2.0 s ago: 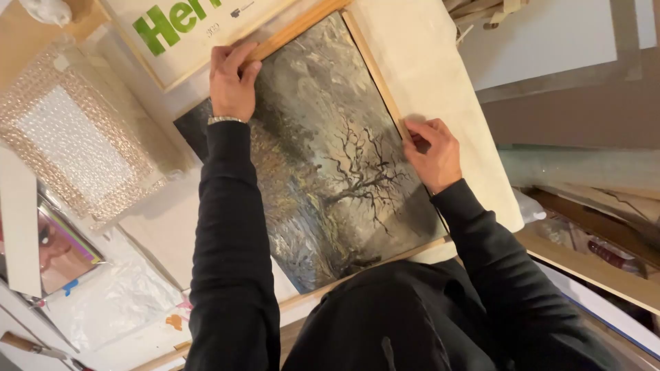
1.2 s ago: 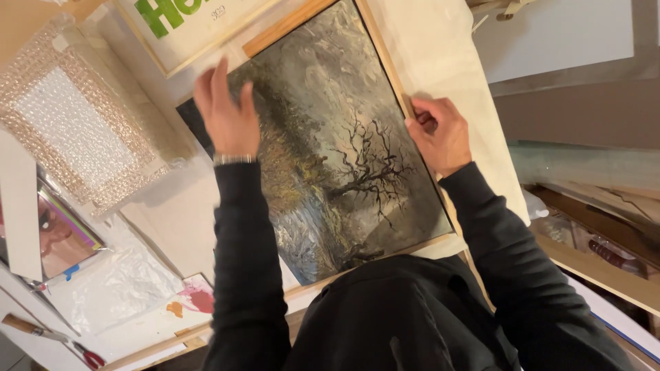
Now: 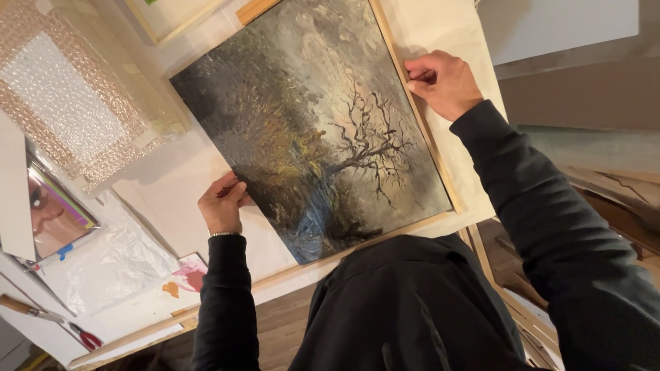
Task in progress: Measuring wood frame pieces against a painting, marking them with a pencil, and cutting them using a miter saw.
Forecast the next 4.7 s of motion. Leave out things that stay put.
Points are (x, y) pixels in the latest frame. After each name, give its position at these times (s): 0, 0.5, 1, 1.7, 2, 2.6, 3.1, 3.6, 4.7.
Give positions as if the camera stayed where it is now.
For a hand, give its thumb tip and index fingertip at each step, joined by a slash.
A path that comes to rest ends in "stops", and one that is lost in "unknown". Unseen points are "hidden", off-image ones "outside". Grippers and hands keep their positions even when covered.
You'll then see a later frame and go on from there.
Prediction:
light wooden frame strip: (411, 88) (409, 89) (408, 84) (406, 75) (406, 76) (406, 79) (406, 80) (405, 81) (404, 85)
left hand: (241, 185)/(235, 174) (241, 185)/(236, 174) (229, 145)/(221, 137) outside outside (231, 160)/(204, 148) (233, 157)/(216, 146) stops

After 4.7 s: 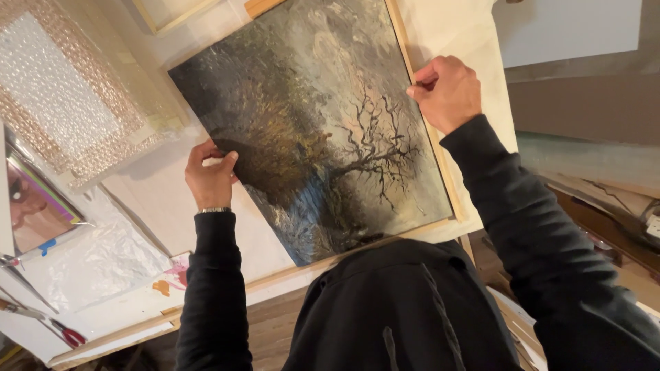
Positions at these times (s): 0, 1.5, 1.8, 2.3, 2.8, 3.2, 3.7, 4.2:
light wooden frame strip: (417, 90) (428, 112) (433, 119) (434, 122) (430, 122) (439, 126) (459, 130) (473, 178)
left hand: (233, 155)/(219, 145) (244, 193)/(236, 171) (262, 216)/(239, 172) (263, 217)/(239, 171) (261, 213)/(236, 184) (261, 213)/(243, 193) stops
right hand: (411, 89)/(423, 83) (433, 119)/(423, 94) (442, 147)/(431, 96) (441, 146)/(427, 99) (438, 146)/(451, 125) (453, 147)/(457, 138) (456, 151)/(466, 148) (493, 171)/(453, 167)

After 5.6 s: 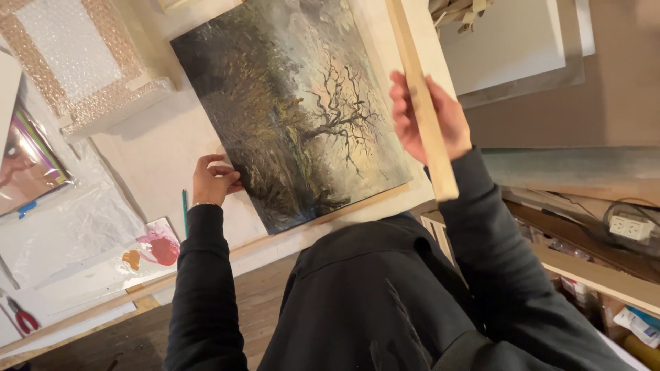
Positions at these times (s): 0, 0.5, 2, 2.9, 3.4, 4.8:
light wooden frame strip: (417, 82) (433, 56) (409, 102) (396, 94) (389, 92) (390, 94)
right hand: (425, 74)/(394, 77) (440, 39)/(420, 39) (418, 122)/(416, 118) (400, 111)/(406, 96) (391, 111)/(397, 93) (395, 109)/(398, 100)

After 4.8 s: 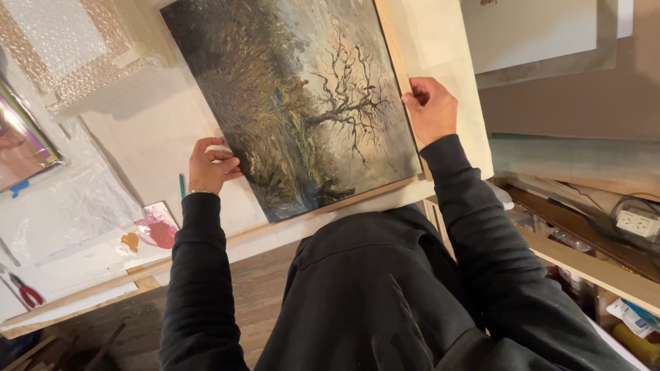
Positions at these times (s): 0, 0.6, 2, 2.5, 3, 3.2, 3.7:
right hand: (406, 95)/(411, 85) (408, 95)/(414, 85) (407, 81)/(415, 65) (413, 100)/(416, 82) (424, 190)/(426, 150) (425, 204)/(426, 152) (427, 186)/(421, 137)

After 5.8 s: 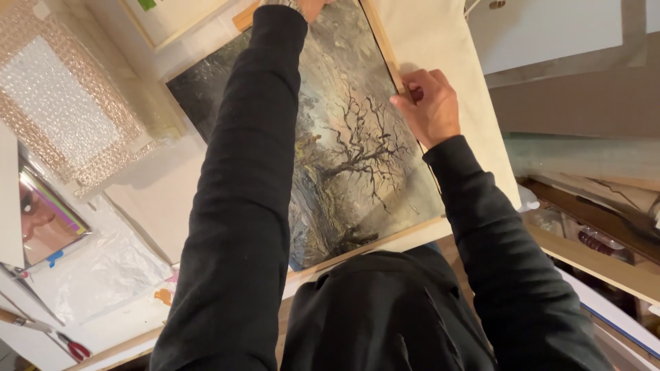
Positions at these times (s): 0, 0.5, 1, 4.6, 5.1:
light wooden frame strip: (401, 91) (403, 89) (408, 86) hidden (423, 120)
long wooden molding strip: (293, 278) (293, 278) (293, 278) (283, 297) (285, 300)
right hand: (394, 99)/(406, 83) (401, 91)/(407, 81) (405, 88)/(415, 77) unknown

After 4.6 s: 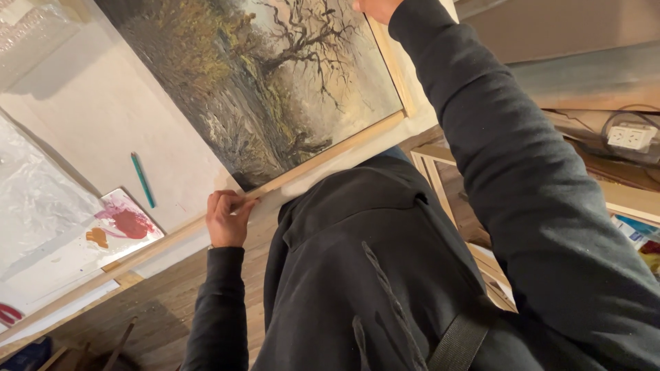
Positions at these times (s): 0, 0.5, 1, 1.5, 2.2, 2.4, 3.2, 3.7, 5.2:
long wooden molding strip: (225, 208) (226, 209) (226, 207) (225, 210) (221, 213) (224, 217) (228, 222) stops
left hand: (256, 202)/(240, 205) (261, 201)/(244, 203) (259, 199)/(240, 201) (261, 195)/(233, 180) stops

